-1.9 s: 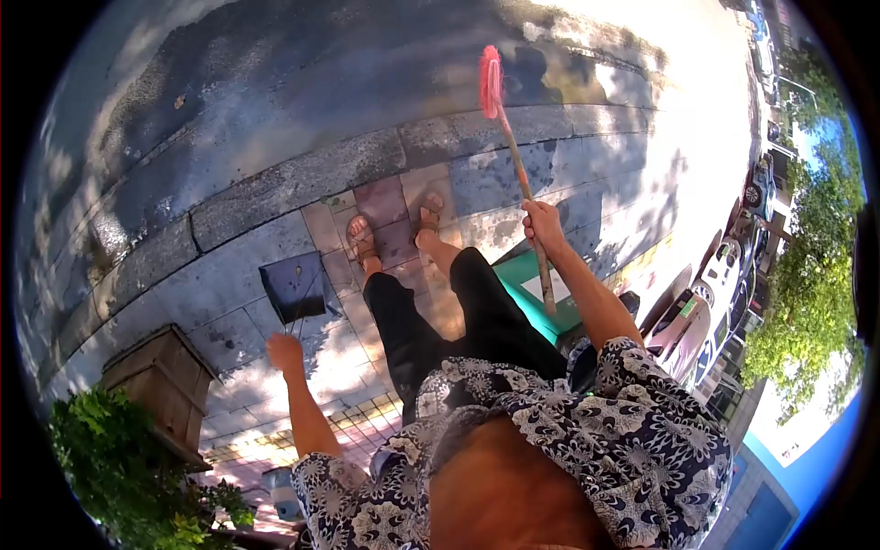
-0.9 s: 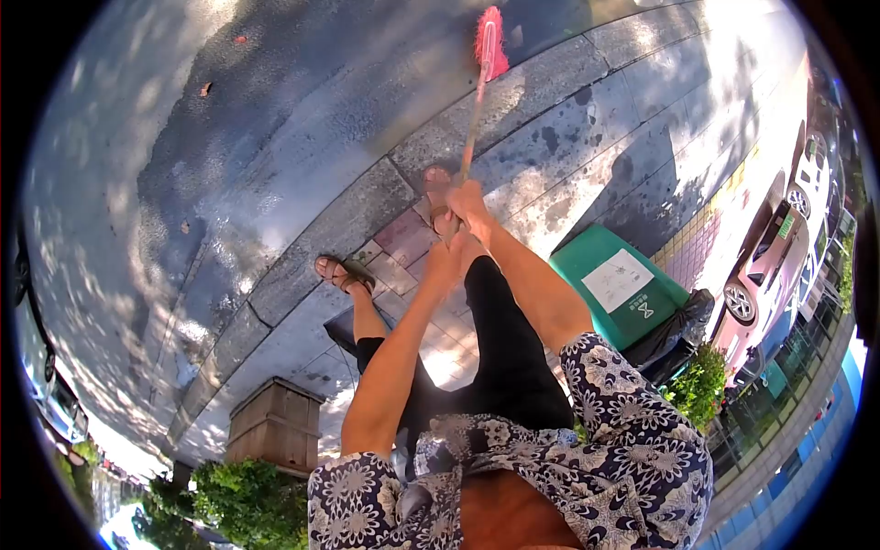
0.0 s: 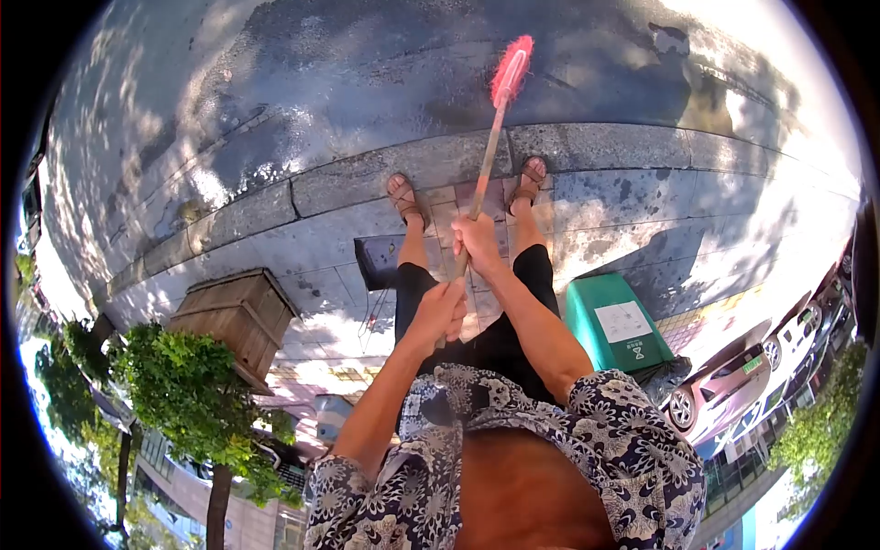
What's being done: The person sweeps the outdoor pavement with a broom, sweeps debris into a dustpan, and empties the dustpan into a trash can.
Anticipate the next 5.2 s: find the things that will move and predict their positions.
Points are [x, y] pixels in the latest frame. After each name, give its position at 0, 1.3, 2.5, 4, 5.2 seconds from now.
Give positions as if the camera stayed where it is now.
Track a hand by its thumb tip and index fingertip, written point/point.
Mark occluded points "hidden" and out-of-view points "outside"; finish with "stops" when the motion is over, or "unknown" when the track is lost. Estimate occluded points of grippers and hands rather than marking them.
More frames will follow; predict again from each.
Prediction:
pink broom with wooden handle: [490, 154] [328, 196] [272, 92] [234, 121] [274, 148]
left hand: [460, 279]/[457, 300] [386, 265]/[398, 268] [381, 165]/[391, 169] [385, 193]/[396, 199] [388, 185]/[399, 192]
right hand: [452, 219]/[457, 227] [388, 210]/[412, 196] [259, 55]/[259, 65] [207, 69]/[207, 89] [292, 117]/[283, 122]

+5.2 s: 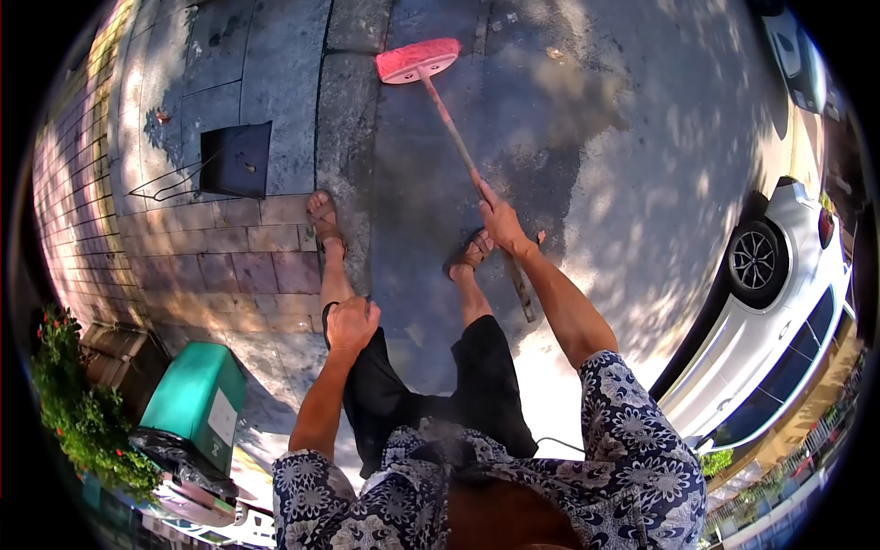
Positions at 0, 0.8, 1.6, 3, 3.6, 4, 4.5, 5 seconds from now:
pink broom with wooden handle: [458, 142] [447, 174] [458, 185] [639, 228] [623, 194] [752, 190] [753, 170] [722, 124]
left hand: [372, 305]/[363, 312] [367, 303]/[357, 310] [368, 303]/[358, 311] [599, 271]/[585, 292] [606, 209]/[609, 212] [744, 210]/[744, 212] [743, 190]/[739, 194] [724, 146]/[724, 147]
right hand: [483, 201]/[482, 177] [491, 243]/[484, 216] [514, 247]/[499, 211] [655, 293]/[654, 265] [672, 254]/[655, 238] [774, 242]/[766, 230] [779, 232]/[768, 218] [759, 169]/[747, 162]

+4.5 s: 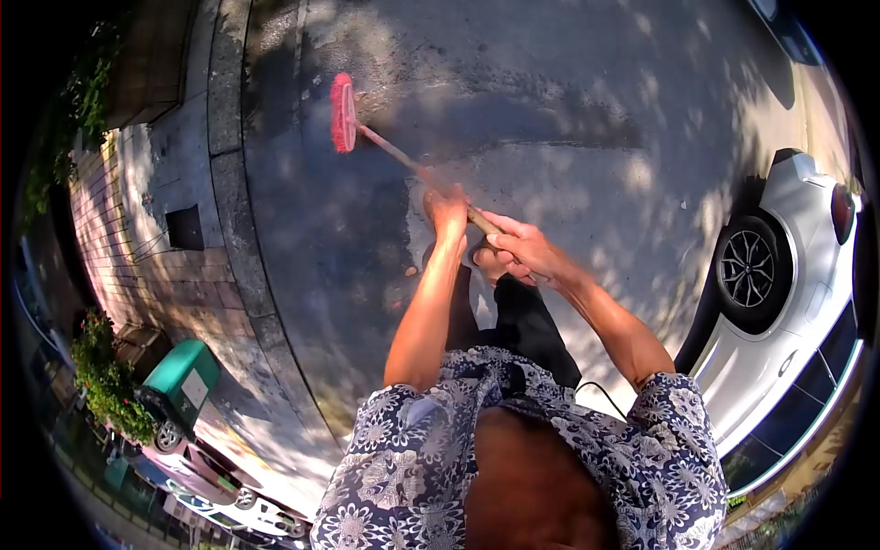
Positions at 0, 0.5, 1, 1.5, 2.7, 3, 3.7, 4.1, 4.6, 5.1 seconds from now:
pink broom with wooden handle: [401, 157] [428, 103] [535, 75] [461, 133] [582, 161] [538, 240] [406, 394] [379, 403] [344, 433] [292, 419]
left hand: [454, 184]/[458, 191] [482, 122]/[480, 124] [590, 139]/[588, 151] [489, 156]/[494, 163] [513, 303]/[517, 307] [496, 393]/[500, 390] [512, 433]/[512, 432] [448, 478]/[450, 476] [371, 477]/[384, 468] [324, 449]/[331, 450]
right hand: [497, 239]/[483, 217] [503, 133]/[493, 132] [605, 178]/[601, 162] [521, 155]/[510, 157] [632, 183]/[625, 169] [589, 261]/[593, 259] [423, 391]/[434, 390] [387, 404]/[395, 405] [357, 437]/[367, 440] [307, 413]/[313, 420]

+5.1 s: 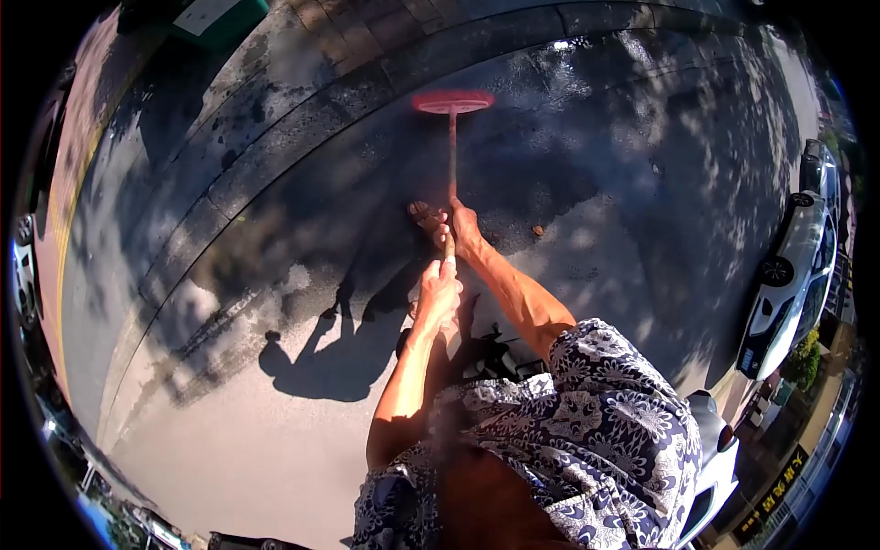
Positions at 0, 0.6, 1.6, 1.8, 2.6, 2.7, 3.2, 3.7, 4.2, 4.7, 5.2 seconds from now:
pink broom with wooden handle: [452, 172] [352, 176] [322, 288] [305, 351] [291, 387] [291, 413] [280, 264] [221, 276] [190, 355] [221, 315] [221, 388]
left hand: [449, 260]/[454, 275] [342, 255]/[361, 253] [354, 362]/[364, 357] [354, 401]/[363, 398] [327, 424]/[334, 431] [330, 442]/[338, 448] [279, 347]/[292, 348] [222, 346]/[229, 344] [226, 395]/[231, 397] [255, 348]/[264, 346] [251, 403]/[255, 397]
right hand: [453, 194]/[444, 211] [357, 196]/[352, 216] [342, 306]/[345, 322] [319, 358]/[333, 375] [308, 386]/[320, 400] [309, 409]/[323, 420] [305, 265]/[305, 277] [243, 288]/[244, 301] [207, 360]/[222, 371] [247, 319]/[262, 316] [240, 387]/[257, 392]

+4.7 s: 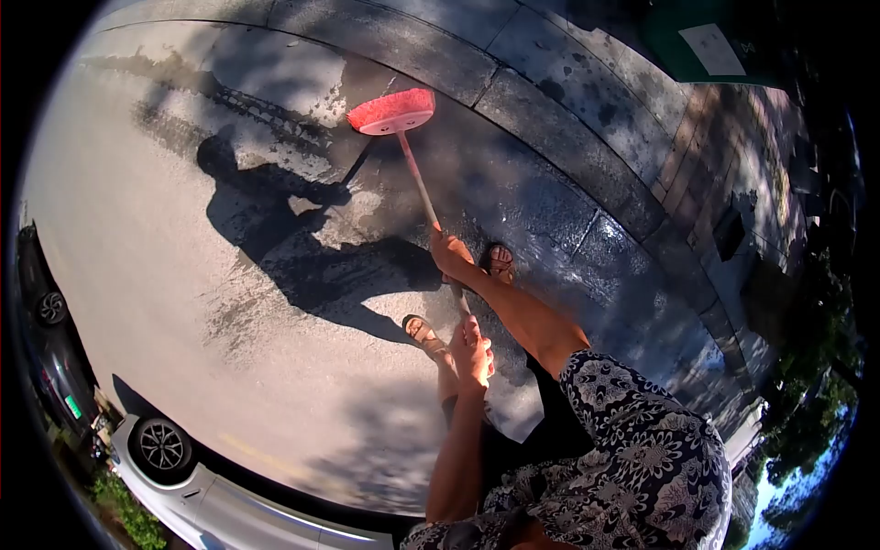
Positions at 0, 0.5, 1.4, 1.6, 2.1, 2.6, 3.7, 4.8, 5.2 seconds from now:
pink broom with wooden handle: [422, 192] [328, 279] [365, 321] [366, 301] [430, 279] [400, 313] [346, 382] [405, 243] [527, 217]
left hand: [471, 319]/[480, 328] [431, 397]/[446, 394] [435, 448]/[456, 438] [454, 423]/[474, 410] [461, 415]/[484, 421] [447, 427]/[469, 437] [401, 501]/[417, 513] [506, 350]/[533, 369] [500, 375]/[505, 407]
right hand: [427, 233]/[440, 250] [355, 307]/[377, 341] [385, 355]/[402, 386] [385, 325]/[406, 358] [427, 319]/[438, 316] [423, 340]/[430, 357] [367, 411]/[374, 426] [394, 266]/[409, 287] [500, 250]/[493, 270]

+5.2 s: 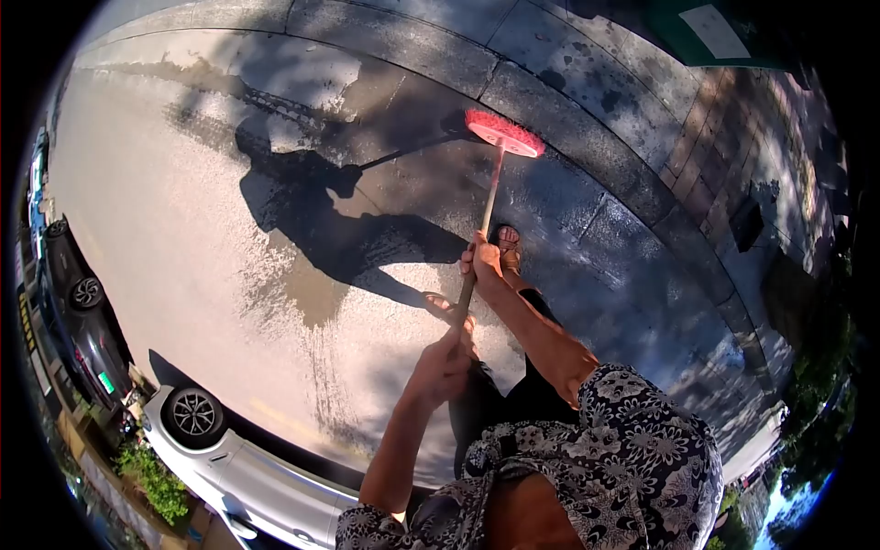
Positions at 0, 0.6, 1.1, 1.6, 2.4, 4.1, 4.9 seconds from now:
pink broom with wooden handle: [490, 202] [425, 174] [296, 192] [268, 223] [251, 360] [464, 234] [498, 479]
left hand: [453, 328]/[453, 353] [345, 220]/[338, 240] [279, 281]/[285, 293] [292, 338]/[305, 353] [278, 419]/[287, 426] [436, 409]/[444, 419] [487, 390]/[473, 392]
right hand: [478, 230]/[471, 246] [420, 174]/[411, 179] [302, 205]/[301, 225] [277, 256]/[286, 268] [279, 388]/[283, 391] [472, 285]/[476, 257] [483, 489]/[488, 482]

